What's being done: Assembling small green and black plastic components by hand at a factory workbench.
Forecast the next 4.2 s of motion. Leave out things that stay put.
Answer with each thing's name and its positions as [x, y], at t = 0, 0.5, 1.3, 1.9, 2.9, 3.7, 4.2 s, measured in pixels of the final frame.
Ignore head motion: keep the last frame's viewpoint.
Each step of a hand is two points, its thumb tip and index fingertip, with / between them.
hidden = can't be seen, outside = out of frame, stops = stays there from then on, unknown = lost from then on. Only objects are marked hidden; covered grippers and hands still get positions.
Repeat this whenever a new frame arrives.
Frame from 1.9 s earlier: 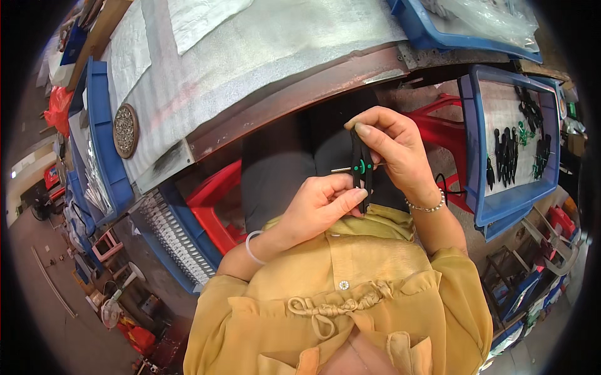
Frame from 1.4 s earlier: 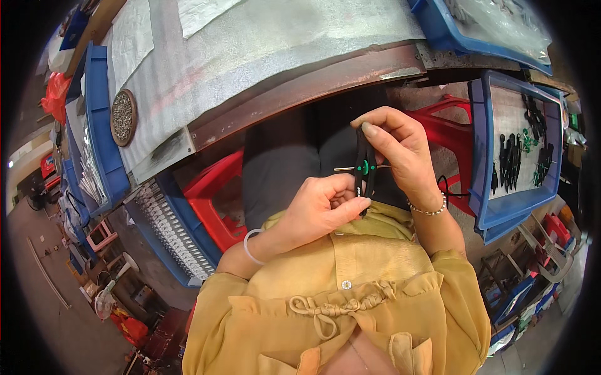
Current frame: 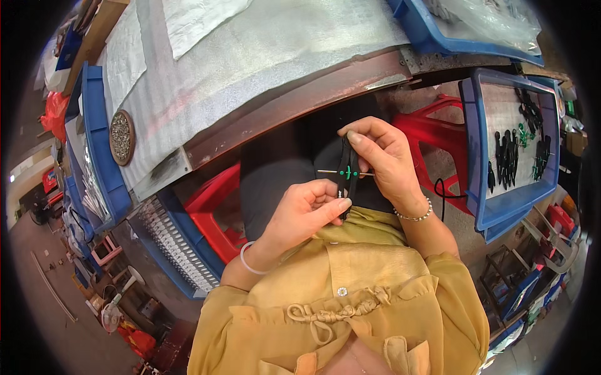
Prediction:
black compass assembly with green wheel: [348, 173] [348, 176] [335, 188] [334, 192] [326, 186] [333, 189] [333, 191]
left hand: [347, 201]/[345, 203] [349, 197]/[351, 191] [336, 186]/[326, 182] [329, 194]/[319, 190] [322, 188]/[324, 173] [325, 192]/[325, 180] [327, 206]/[337, 200]
right hand: [353, 136]/[344, 134] [345, 145]/[337, 143] [334, 168]/[332, 160] [333, 169]/[333, 162] [332, 158]/[330, 152] [337, 158]/[336, 158] [340, 150]/[336, 152]

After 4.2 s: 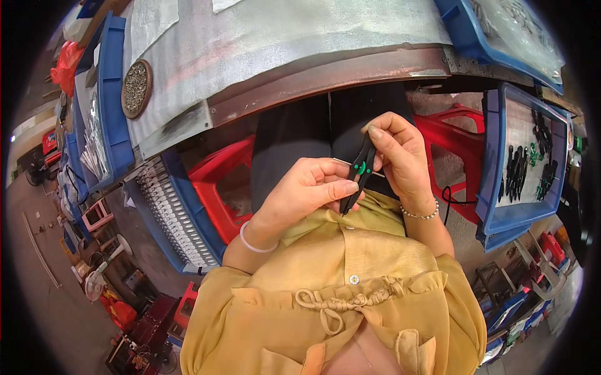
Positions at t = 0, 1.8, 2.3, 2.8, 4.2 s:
black compass assembly with green wheel: [361, 170] [547, 196] [513, 147] [498, 130] [498, 130]
left hand: [354, 184]/[361, 180] [423, 194]/[442, 182] [467, 202]/[489, 200] [464, 203]/[492, 205] [413, 159]/[419, 154]
right hand: [373, 130]/[367, 132] [564, 191]/[560, 185] [519, 124]/[516, 123] [532, 141]/[533, 131] [533, 168]/[535, 163]

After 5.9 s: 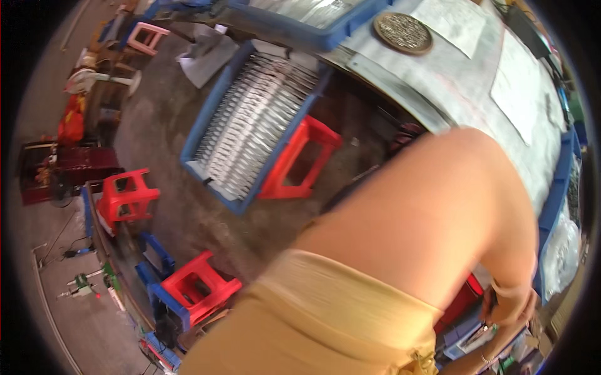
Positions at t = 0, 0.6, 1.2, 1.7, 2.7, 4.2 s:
black plastic compass leg: hidden [454, 205] [449, 202] [456, 212] [456, 203] [450, 246]
green thumbwheel on threaded metal rod: hidden [461, 246] [446, 227] [449, 236] [451, 229] [441, 238]
left hand: [504, 313]/[497, 307] [454, 202]/[460, 207] [447, 189]/[450, 207] [457, 205]/[453, 207] [453, 193]/[450, 207] [443, 248]/[450, 240]
right hand: [519, 288]/[518, 285] [456, 249]/[462, 237] [442, 231]/[447, 224] [445, 242]/[443, 235] [450, 232]/[448, 233] [431, 236]/[441, 236]

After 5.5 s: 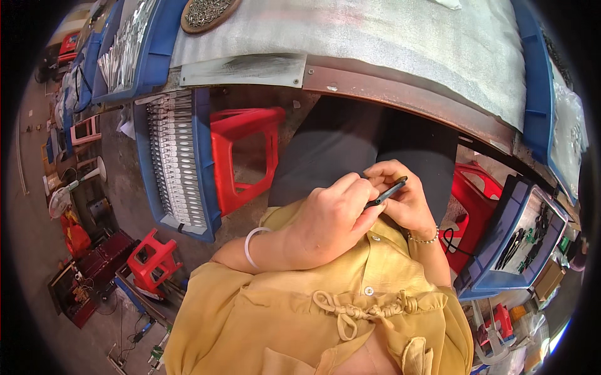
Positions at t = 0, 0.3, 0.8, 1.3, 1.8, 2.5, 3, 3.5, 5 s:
black plastic compass leg: [380, 197] [379, 195] [377, 195] [346, 156] [350, 161] [359, 184] [370, 200] [371, 201] [355, 165]
green thumbwheel on threaded metal rod: [374, 190] [375, 189] [377, 186] [381, 198] [368, 191] [363, 196] [374, 204] [370, 203] [366, 182]
left hand: [374, 206]/[371, 196] [372, 205]/[369, 195] [371, 206]/[364, 198] [331, 151]/[351, 161] [335, 159]/[352, 165] [355, 189]/[355, 188] [364, 207]/[363, 200] [369, 210]/[364, 200] [340, 165]/[353, 173]
right hand: [369, 202]/[367, 175] [362, 200]/[366, 178] [367, 201]/[367, 180] [368, 207]/[375, 179] [356, 198]/[367, 190] [359, 204]/[369, 198] [363, 207]/[377, 189] [359, 206]/[373, 181] [365, 197]/[367, 183]

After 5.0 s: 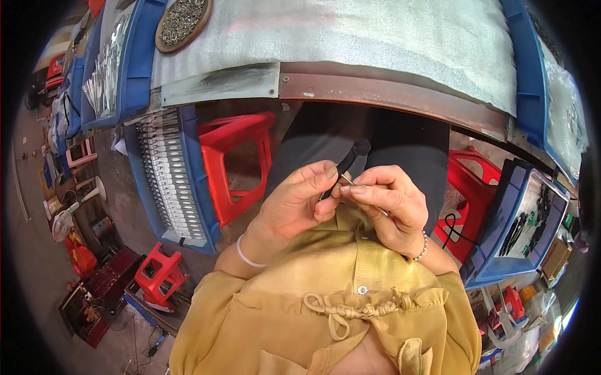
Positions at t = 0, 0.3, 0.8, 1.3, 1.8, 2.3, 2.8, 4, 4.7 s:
black plastic compass leg: [342, 169] [333, 182] [363, 210] [365, 211] [366, 209] [367, 206] [343, 190] [373, 175] [368, 190]
green thumbwheel on threaded metal rod: [353, 186] [360, 196] [365, 203] [362, 211] [364, 212] hidden hidden [381, 200] [378, 221]
black plastic compass leg: hidden hidden hidden hidden hidden hidden hidden [543, 201] [400, 203]
left hand: [326, 171]/[340, 177] [335, 186]/[336, 187] [358, 219]/[355, 214] [358, 219]/[353, 211] [362, 221]/[354, 213] [362, 219]/[355, 211] [348, 201]/[348, 187] [381, 190]/[383, 189] [376, 214]/[386, 213]
right hand: [354, 200]/[353, 188] [357, 207]/[356, 191] [355, 215]/[361, 201] [362, 219]/[359, 204] [361, 218]/[357, 201] [357, 213]/[348, 199] [344, 208]/[335, 189] [541, 218]/[544, 211] [404, 229]/[405, 204]

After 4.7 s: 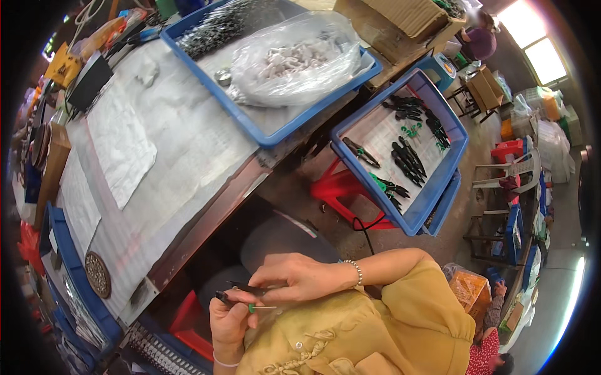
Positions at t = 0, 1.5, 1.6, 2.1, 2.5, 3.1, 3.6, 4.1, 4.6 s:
black plastic compass leg: [226, 300] [223, 308] [229, 313] [232, 311] [240, 304] [237, 336] [236, 320] [255, 317] [222, 305]
green thumbwheel on threaded metal rod: [252, 307] [228, 300] [231, 302] [230, 300] [231, 307] [233, 318] [233, 307] [238, 296] [231, 301]
black plastic compass leg: [250, 289] [235, 270] [235, 270] [229, 279] [235, 278] [242, 260] [236, 275] [239, 274] [234, 285]
left hand: [246, 305]/[252, 299] [233, 305]/[226, 294] [237, 304]/[224, 293] [234, 308]/[223, 295] [235, 307]/[228, 296] [243, 325]/[231, 318] [239, 311]/[225, 300] [246, 312]/[234, 300] [231, 305]/[233, 299]
right hand: [269, 298]/[257, 284] [238, 264]/[232, 279] [239, 262]/[232, 278] [234, 285]/[232, 292] [238, 286]/[236, 290] [244, 254]/[239, 264] [243, 278]/[232, 284] [245, 280]/[236, 285] [233, 284]/[226, 270]

